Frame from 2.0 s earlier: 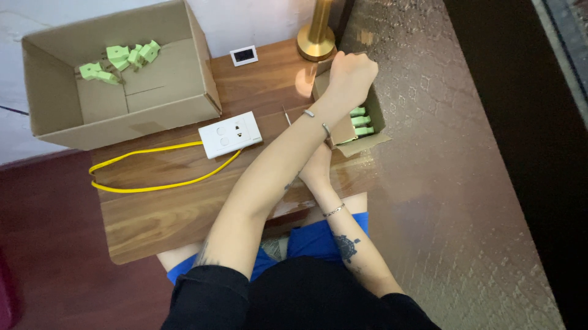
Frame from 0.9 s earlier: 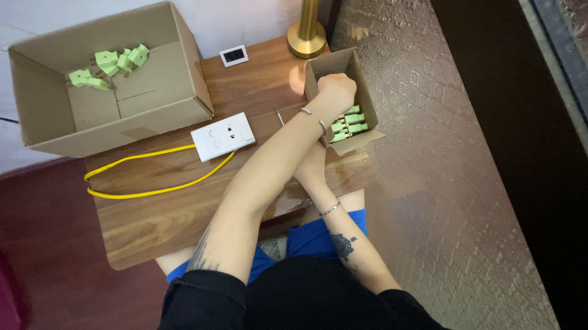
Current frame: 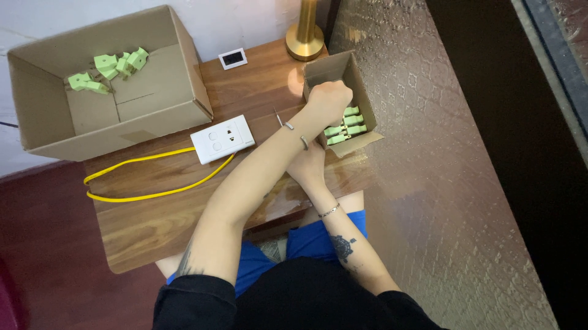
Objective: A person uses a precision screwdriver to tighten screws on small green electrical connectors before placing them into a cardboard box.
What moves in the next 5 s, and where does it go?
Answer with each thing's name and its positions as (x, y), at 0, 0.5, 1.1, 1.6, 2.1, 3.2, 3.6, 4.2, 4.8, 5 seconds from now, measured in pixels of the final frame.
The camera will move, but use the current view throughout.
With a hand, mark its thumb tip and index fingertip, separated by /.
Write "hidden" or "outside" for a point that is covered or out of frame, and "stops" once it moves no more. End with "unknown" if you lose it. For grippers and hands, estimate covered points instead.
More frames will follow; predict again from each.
green two-pin plug: (96, 87) (96, 87) (96, 87) (96, 87) (96, 87) (96, 87) (99, 80) (105, 64) (247, 164) (245, 169)
clear-handled screwdriver: (279, 120) (279, 119) (279, 119) (279, 119) (279, 118) (283, 136) stops
left hand: (330, 114)/(334, 109) (331, 115)/(331, 109) (330, 106)/(330, 106) (330, 112)/(330, 111) (331, 112)/(333, 111) (141, 45)/(143, 46) (101, 106)/(110, 93) (117, 65)/(116, 62) (247, 171)/(244, 155) (246, 177)/(243, 163)

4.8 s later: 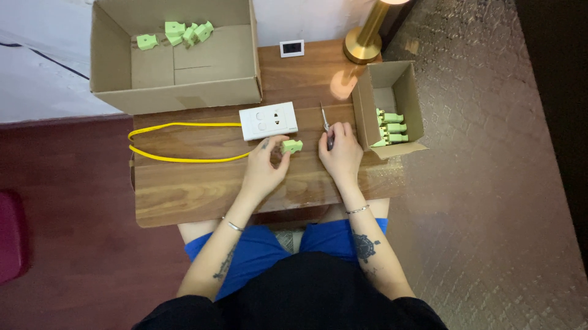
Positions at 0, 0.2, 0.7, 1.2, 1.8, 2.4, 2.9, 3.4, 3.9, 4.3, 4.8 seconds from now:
clear-handled screwdriver: (326, 127) (326, 127) (325, 127) (323, 126) (328, 135) (311, 140) (306, 141) (300, 137) (296, 141) (306, 142) (304, 139)
left hand: (287, 154)/(288, 138) (284, 160)/(285, 145) (305, 162)/(292, 147) (301, 159)/(291, 147) stops
right hand: (324, 136)/(330, 138) (324, 136)/(330, 137) (323, 137)/(330, 137) (320, 136)/(329, 131) (325, 137)/(331, 136) (309, 138)/(311, 131) (295, 141)/(297, 133) (291, 142)/(296, 134) (292, 142)/(289, 142) (308, 145)/(297, 129) (292, 143)/(306, 141)

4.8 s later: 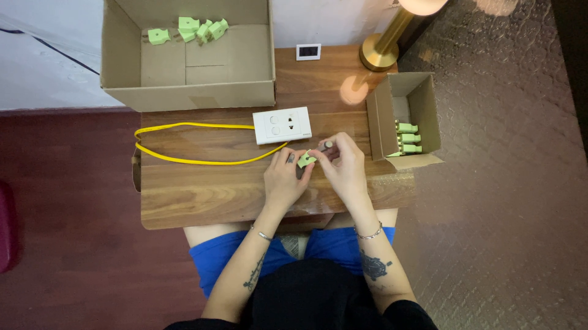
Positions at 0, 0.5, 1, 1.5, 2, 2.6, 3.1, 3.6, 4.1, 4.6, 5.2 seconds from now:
right hand: (310, 151)/(325, 149) (319, 156)/(306, 140) (312, 150)/(326, 146) (311, 147)/(326, 143) (316, 150)/(310, 140) (321, 148)/(310, 141) (309, 155)/(315, 143) (309, 156)/(313, 131) (313, 154)/(311, 146) (307, 159)/(314, 137) (313, 155)/(315, 136)

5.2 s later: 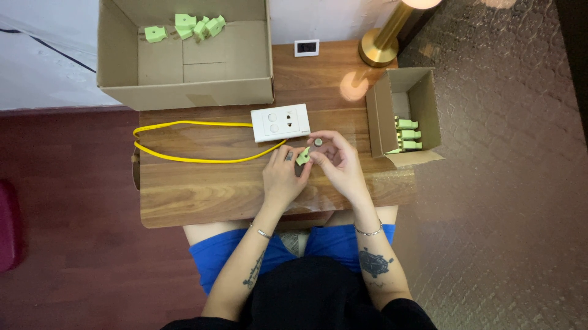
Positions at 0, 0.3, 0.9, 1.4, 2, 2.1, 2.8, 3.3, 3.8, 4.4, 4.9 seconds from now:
right hand: (311, 152)/(313, 133) (306, 154)/(314, 143) (307, 155)/(317, 132) (315, 147)/(308, 137) (312, 149)/(307, 141) (316, 147)/(306, 138) (313, 150)/(306, 139) (308, 155)/(309, 144) (304, 160)/(307, 135) (316, 150)/(306, 139) (303, 157)/(310, 145)

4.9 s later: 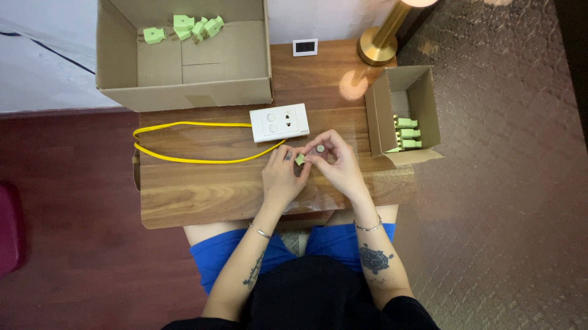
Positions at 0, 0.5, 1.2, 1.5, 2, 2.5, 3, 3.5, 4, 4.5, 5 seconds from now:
clear-handled screwdriver: (316, 150) (312, 145) (313, 147) (313, 144) (324, 147) (345, 132) stops
right hand: (302, 156)/(309, 144) (310, 150)/(305, 131) (307, 150)/(306, 142) (316, 145)/(307, 129) (317, 148)/(320, 140) (346, 149)/(344, 145) (326, 155)/(319, 148) (325, 152)/(321, 146) (326, 151)/(323, 142) (325, 153)/(321, 147) (310, 169)/(311, 154)

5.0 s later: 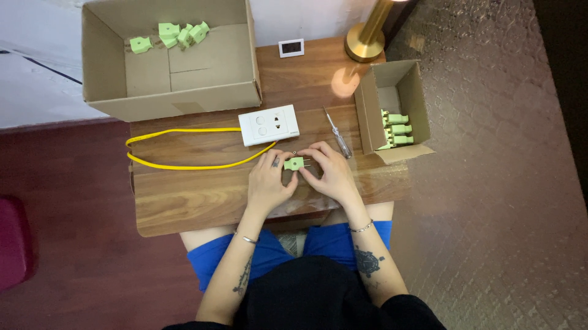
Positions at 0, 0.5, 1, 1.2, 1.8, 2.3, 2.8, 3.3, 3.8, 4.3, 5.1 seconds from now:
green plug cover: hidden hidden hidden (300, 159) (306, 146) (302, 149) (304, 144) stops
brass plug prong: hidden hidden hidden hidden (306, 162) (306, 161) (306, 161) (306, 162) (306, 161) (308, 161) (309, 150)
right hand: (300, 170)/(300, 155) (300, 174)/(298, 158) (301, 174)/(299, 158) (304, 169)/(303, 153) (315, 154)/(311, 142) (312, 155)/(303, 146) (312, 154)/(304, 144) (314, 159)/(309, 156) (311, 162)/(309, 161) (312, 160)/(311, 160) (318, 155)/(316, 153)

